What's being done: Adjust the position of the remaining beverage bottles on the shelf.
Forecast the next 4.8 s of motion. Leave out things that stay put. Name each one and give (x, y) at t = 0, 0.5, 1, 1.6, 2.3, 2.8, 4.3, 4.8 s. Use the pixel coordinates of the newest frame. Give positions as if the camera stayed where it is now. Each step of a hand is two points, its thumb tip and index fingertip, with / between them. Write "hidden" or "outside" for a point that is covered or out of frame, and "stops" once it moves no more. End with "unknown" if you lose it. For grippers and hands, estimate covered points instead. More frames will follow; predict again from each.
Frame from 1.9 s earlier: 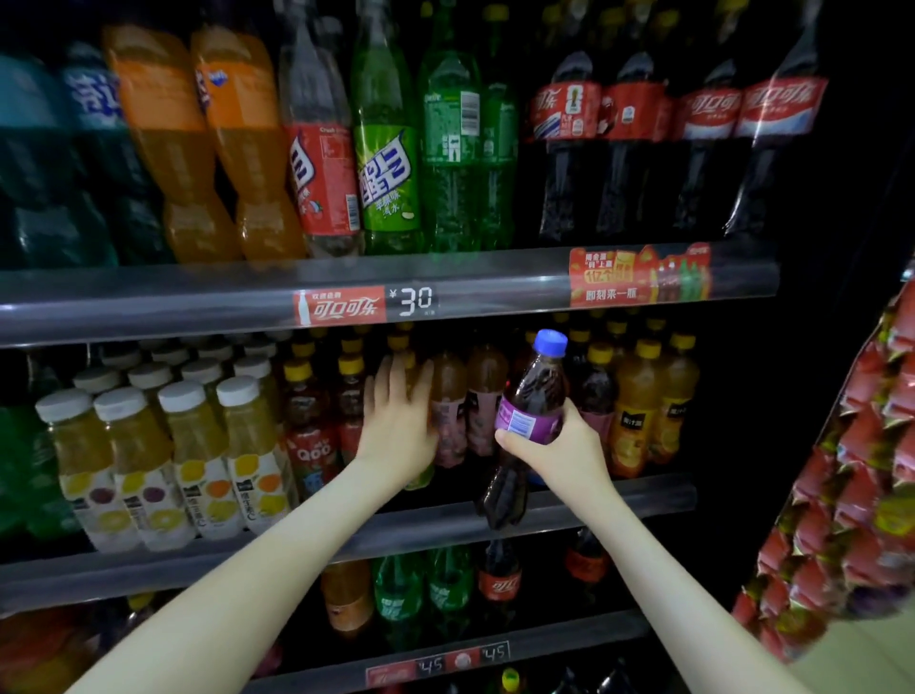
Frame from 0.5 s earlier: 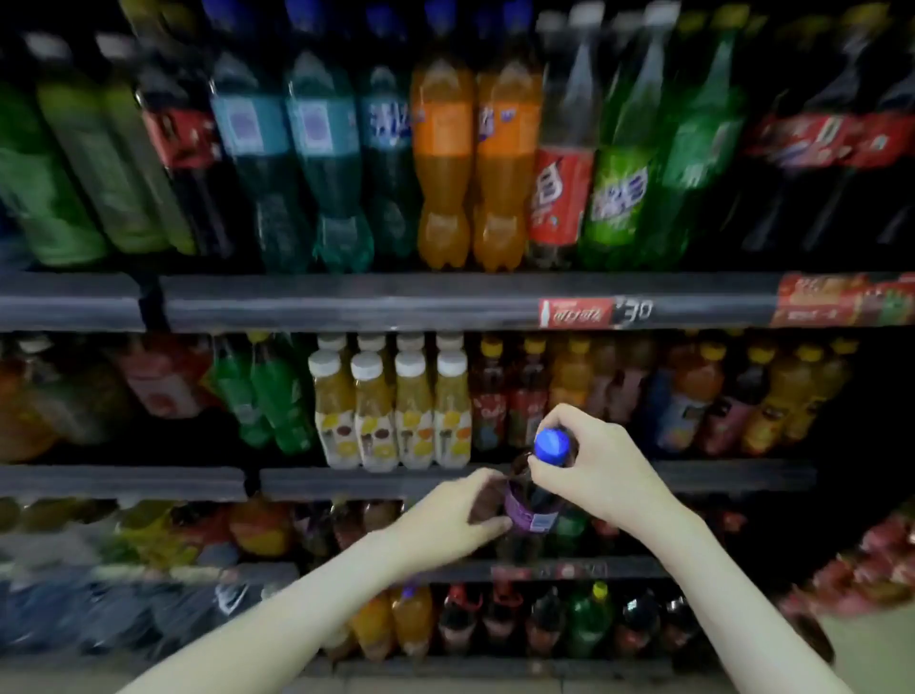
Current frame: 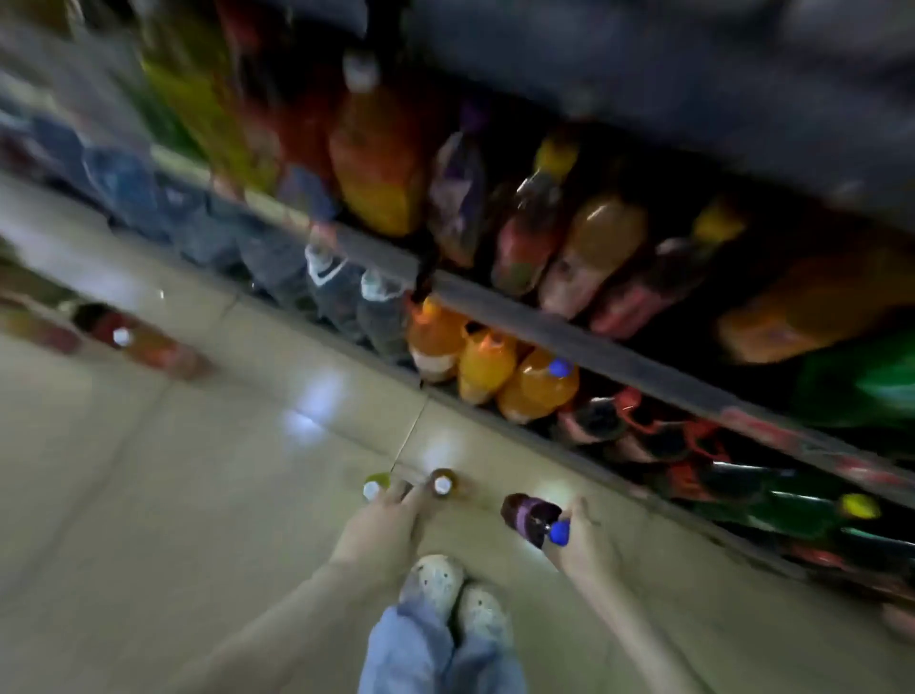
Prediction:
dark soda bottle with purple label and blue cap: (533, 519) (496, 515) stops
amber tea bottle with white label and white cap: (442, 484) (434, 481) (449, 417) hidden hidden hidden hidden hidden
left hand: (412, 516)/(430, 474) (430, 496)/(443, 477) (457, 317)/(439, 290) unknown
right hand: (554, 538)/(563, 521) (487, 533)/(510, 497) (397, 511)/(448, 404) unknown

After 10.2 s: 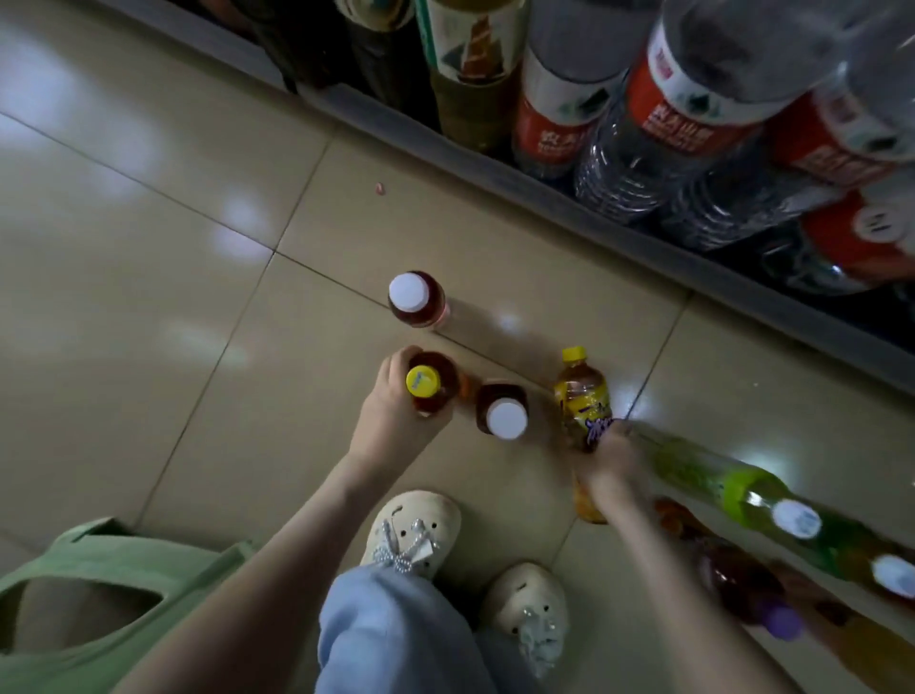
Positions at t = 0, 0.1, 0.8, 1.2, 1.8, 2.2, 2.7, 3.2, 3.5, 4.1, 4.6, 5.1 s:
iced tea bottle with yellow cap: (430, 382) (406, 398) hidden hidden hidden hidden hidden hidden hidden hidden hidden hidden
iced tea bottle with yellow cap: (585, 422) (609, 455) hidden hidden hidden hidden hidden hidden hidden hidden hidden hidden
left hand: (454, 405)/(422, 354) (441, 423)/(396, 367) unknown
right hand: (562, 440)/(605, 433) (582, 474)/(632, 471) unknown

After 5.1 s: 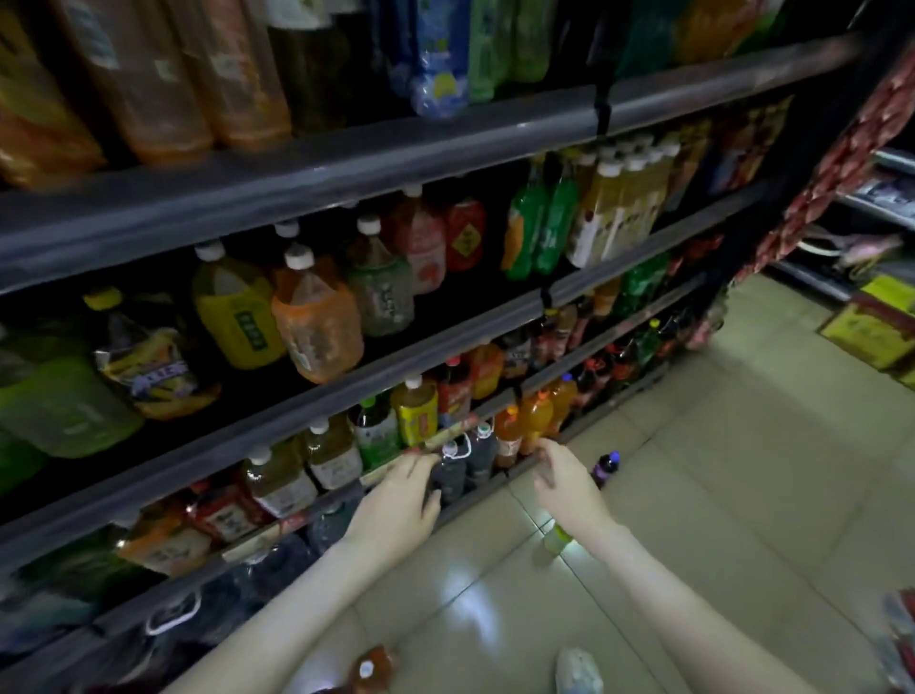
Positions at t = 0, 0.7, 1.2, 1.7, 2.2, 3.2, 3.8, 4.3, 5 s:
lime green drink bottle with white cap: (558, 538) (558, 538) (574, 524) (583, 358) (521, 65) (37, 44) (57, 372) outside outside
left hand: (439, 483)/(439, 446) (537, 530)/(532, 513) (559, 541)/(544, 512) (611, 380)/(566, 346) (498, 141)/(431, 52) (122, 115)/(25, 37) (76, 393)/(41, 340) outside outside
right hand: (535, 474)/(532, 444) (568, 530)/(571, 506) (572, 529)/(576, 521) (592, 365)/(590, 307) (499, 112)/(494, 98) outside outside outside outside

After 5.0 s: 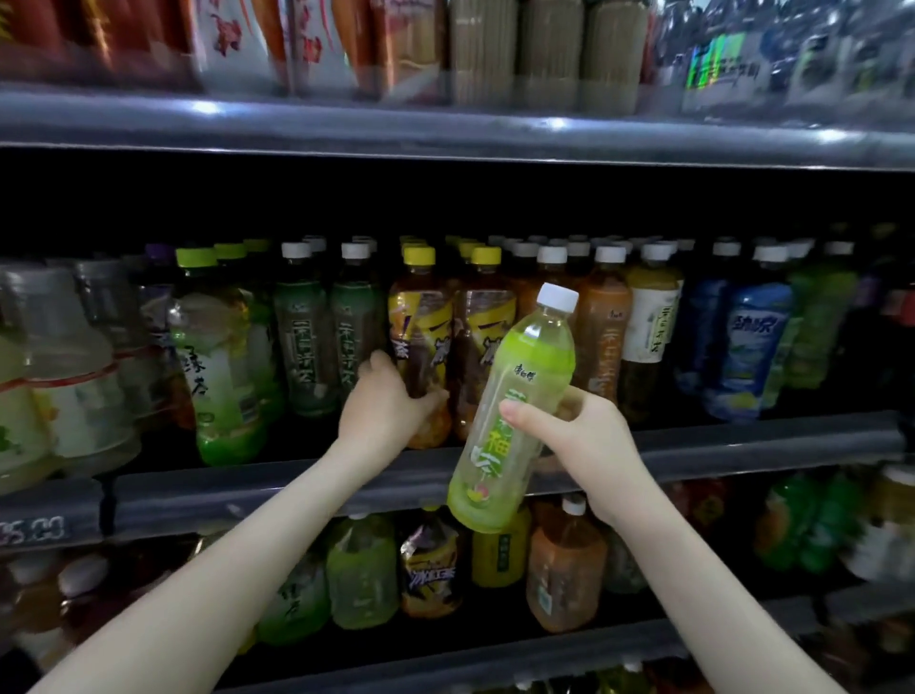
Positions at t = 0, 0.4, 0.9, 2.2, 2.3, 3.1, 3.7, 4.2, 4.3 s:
lime green drink bottle with white cap: (513, 411) (673, 403) outside (824, 337) stops
left hand: (445, 388)/(388, 356) (619, 388)/(633, 339) (776, 367)/(734, 300) (786, 642)/(789, 600) outside/(817, 668) outside outside outside outside
right hand: (503, 405)/(507, 393) (662, 400)/(669, 390) outside (811, 636)/(792, 601) outside/(818, 679) outside outside outside outside

